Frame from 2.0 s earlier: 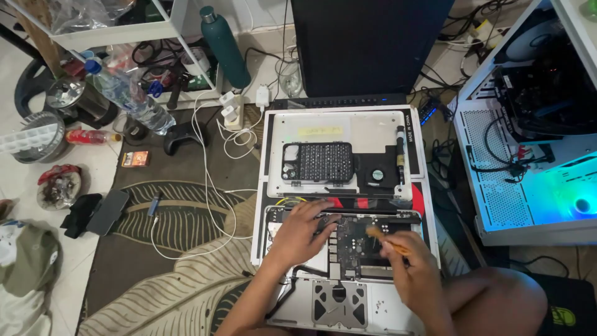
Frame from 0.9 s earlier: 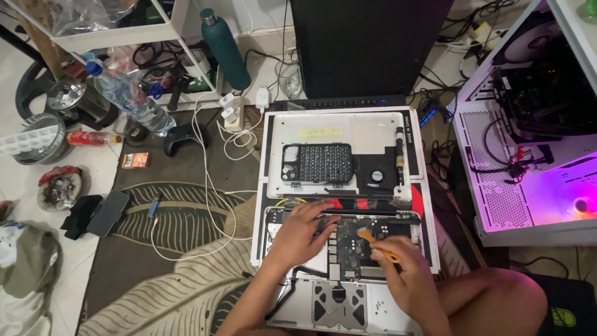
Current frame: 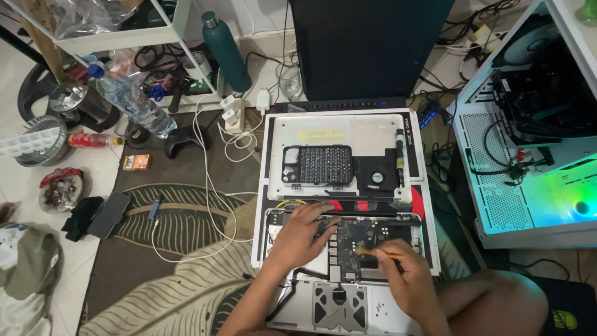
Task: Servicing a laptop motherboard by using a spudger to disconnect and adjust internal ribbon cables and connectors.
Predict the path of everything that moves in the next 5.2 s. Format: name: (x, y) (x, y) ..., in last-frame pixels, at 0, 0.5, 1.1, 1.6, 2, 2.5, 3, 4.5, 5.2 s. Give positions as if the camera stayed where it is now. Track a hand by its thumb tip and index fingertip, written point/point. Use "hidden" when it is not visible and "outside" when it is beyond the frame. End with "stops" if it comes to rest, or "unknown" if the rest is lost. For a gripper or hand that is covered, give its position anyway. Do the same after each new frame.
orange-handled cleaning brush: (381, 254) (439, 237) (484, 247) (466, 243) (483, 246) (484, 262) (480, 246) (447, 257) (382, 271)
left hand: (333, 230)/(337, 220) (334, 229)/(338, 220) (337, 233)/(339, 223) (346, 239)/(341, 222) (347, 243)/(342, 227) (344, 245)/(335, 233) (340, 244)/(335, 230) (338, 239)/(333, 229) (339, 239)/(333, 227)
right hand: (378, 257)/(375, 258) (466, 247)/(457, 244) (482, 247)/(480, 241) (455, 251)/(463, 239) (466, 260)/(479, 245) (474, 276)/(477, 261) (471, 252)/(476, 243) (450, 287)/(442, 273) (541, 312)/(566, 312)

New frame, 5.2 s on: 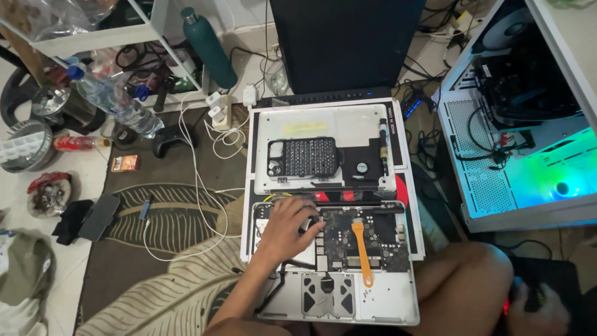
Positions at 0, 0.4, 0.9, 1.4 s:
right hand: (522, 287)/(545, 286) (506, 300)/(531, 298) (503, 293)/(524, 289) (516, 294)/(538, 294)

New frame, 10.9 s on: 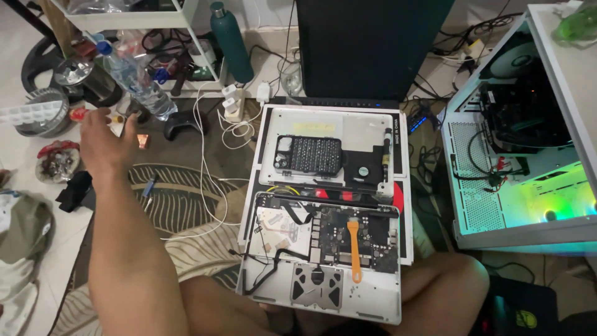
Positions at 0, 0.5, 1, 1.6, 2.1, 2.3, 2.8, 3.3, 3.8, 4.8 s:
orange-handled cleaning brush: (354, 249) (354, 249) (354, 249) (354, 249) (364, 249) (367, 251) (362, 246) (309, 202) (297, 199) (322, 181)
left hand: (132, 119)/(108, 113) (152, 124)/(131, 110) (296, 135)/(296, 118) (334, 232)/(331, 206) (330, 223)/(328, 208) (331, 223)/(329, 210) (329, 224)/(327, 209) (449, 285)/(455, 250) (413, 307)/(417, 299) (428, 301)/(431, 302)

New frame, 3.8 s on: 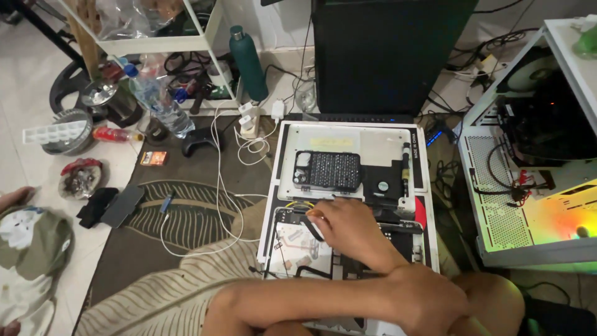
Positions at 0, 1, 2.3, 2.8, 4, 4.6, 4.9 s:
orange-handled cleaning brush: (313, 214) (340, 195) (354, 203) (357, 214) (366, 234) (364, 234) (367, 243)
left hand: (437, 329)/(440, 321) (451, 323)/(454, 324) (446, 320)/(446, 317) (441, 319)/(442, 323) (343, 240)/(338, 225) (330, 232)/(337, 223) (330, 232)/(337, 223)
right hand: (314, 218)/(318, 215) (337, 205)/(336, 200) (350, 212)/(347, 208) (364, 215)/(361, 210) (371, 247)/(365, 244) (371, 248)/(365, 245) (373, 255)/(367, 255)

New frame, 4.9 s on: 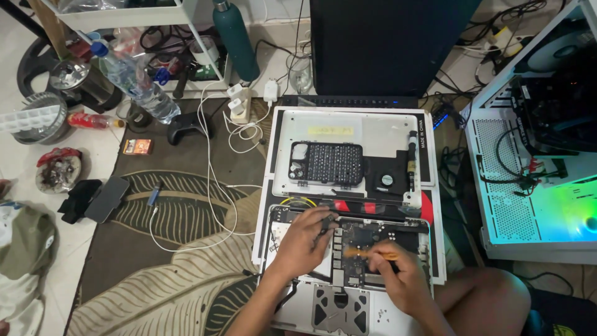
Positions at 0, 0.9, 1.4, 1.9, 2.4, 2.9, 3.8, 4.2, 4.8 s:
orange-handled cleaning brush: (371, 254) (368, 274) (369, 278) (369, 280) (370, 277) (370, 279) (368, 272) (370, 271) (369, 266)
right hand: (377, 260)/(370, 260) (374, 278)/(367, 278) (375, 282)/(369, 281) (374, 282)/(369, 281) (376, 280)/(371, 280) (377, 283)/(371, 286) (373, 284)/(368, 281) (377, 280)/(369, 276) (378, 275)/(369, 275)

